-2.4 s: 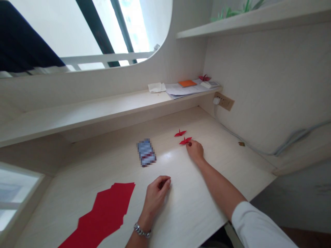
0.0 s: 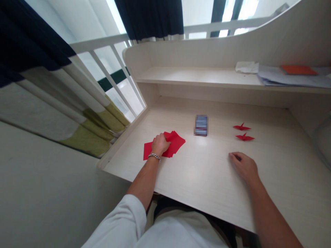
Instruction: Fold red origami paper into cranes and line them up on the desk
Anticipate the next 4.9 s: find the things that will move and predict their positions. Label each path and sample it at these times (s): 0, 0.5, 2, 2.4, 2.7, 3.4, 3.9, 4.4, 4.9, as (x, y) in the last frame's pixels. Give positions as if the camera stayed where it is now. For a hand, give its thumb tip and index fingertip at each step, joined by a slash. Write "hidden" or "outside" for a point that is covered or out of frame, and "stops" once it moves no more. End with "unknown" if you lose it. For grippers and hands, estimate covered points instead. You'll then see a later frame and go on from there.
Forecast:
red origami paper sheet: (176, 142) (176, 140) (203, 154) (204, 154) (204, 154) (205, 154) (207, 147) (206, 142) (209, 148)
left hand: (170, 143)/(165, 139) (168, 140)/(166, 143) (174, 149)/(174, 147) (171, 151)/(170, 150) (178, 160)/(178, 160) (186, 161)/(186, 157) (205, 146)/(205, 144) (205, 144)/(205, 143) (208, 148)/(207, 148)
right hand: (231, 155)/(231, 156) (232, 155)/(231, 156) (212, 154)/(214, 158) (220, 154)/(222, 160) (226, 155)/(225, 160) (208, 155)/(211, 149) (217, 147)/(218, 138) (212, 146)/(212, 146) (213, 148)/(214, 143)

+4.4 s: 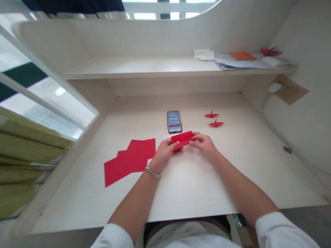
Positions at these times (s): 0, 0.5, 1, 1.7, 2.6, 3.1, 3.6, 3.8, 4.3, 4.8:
red origami paper sheet: (183, 140) (186, 146) (187, 148) (188, 149) (188, 150) (188, 151) (188, 149) (188, 149) (188, 149) (188, 153)
left hand: (181, 142)/(182, 141) (185, 146)/(185, 145) (185, 146)/(184, 141) (185, 146)/(184, 144) (186, 148)/(186, 145) (186, 148)/(185, 146) (183, 145)/(182, 142) (185, 147)/(185, 146) (183, 146)/(184, 145) (185, 149)/(187, 151)

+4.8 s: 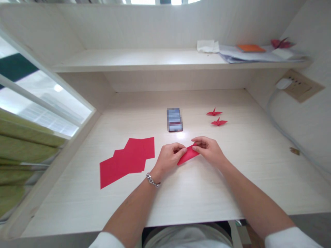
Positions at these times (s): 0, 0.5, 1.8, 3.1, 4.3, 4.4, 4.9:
right hand: (193, 149)/(191, 142) (193, 148)/(193, 140) (193, 145)/(191, 142) (193, 145)/(191, 142) (195, 140)/(195, 140) (193, 142)/(195, 144) (190, 146)/(190, 147)

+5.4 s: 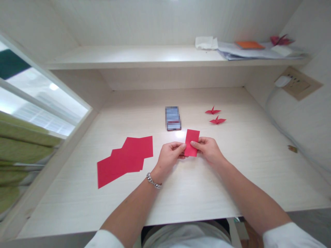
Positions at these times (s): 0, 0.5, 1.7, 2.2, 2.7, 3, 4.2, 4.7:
red origami paper sheet: (191, 143) (192, 143) (188, 141) (184, 139) (185, 151) (186, 153) (187, 149) (196, 153)
left hand: (188, 145)/(188, 148) (188, 146)/(189, 148) (189, 146)/(187, 148) (185, 145)/(184, 144) (183, 143)/(181, 143) (184, 146)/(183, 146) (183, 144)/(182, 144) (180, 153)/(181, 155)
right hand: (191, 143)/(191, 143) (191, 143)/(191, 143) (189, 143)/(190, 147) (187, 147)/(189, 151) (190, 148)/(190, 151) (189, 150)/(187, 151) (191, 146)/(191, 147) (198, 146)/(199, 147)

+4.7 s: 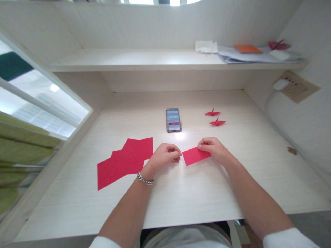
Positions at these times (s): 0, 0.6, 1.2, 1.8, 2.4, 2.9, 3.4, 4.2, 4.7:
red origami paper sheet: (196, 155) (188, 150) (188, 148) (185, 155) (183, 159) stops
left hand: (180, 154)/(182, 156) (183, 147)/(182, 148) (183, 146)/(181, 146) (186, 151)/(186, 150) (186, 151)/(185, 149) (186, 152)/(186, 151) (187, 155)/(189, 153) stops
right hand: (198, 147)/(199, 149) (196, 143)/(198, 147) (194, 144)/(196, 145) (190, 151)/(191, 152) (192, 152)/(190, 148) (194, 152)/(191, 148) (189, 153)/(188, 153) (191, 154)/(189, 152) (191, 155)/(189, 153)

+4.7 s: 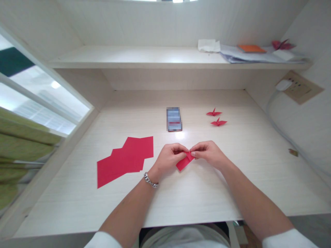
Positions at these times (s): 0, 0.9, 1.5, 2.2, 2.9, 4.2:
right hand: (191, 155)/(190, 152) (192, 156)/(190, 152) (190, 152)/(191, 143) (191, 150)/(192, 142) (194, 145)/(193, 142) (190, 148)/(190, 151)

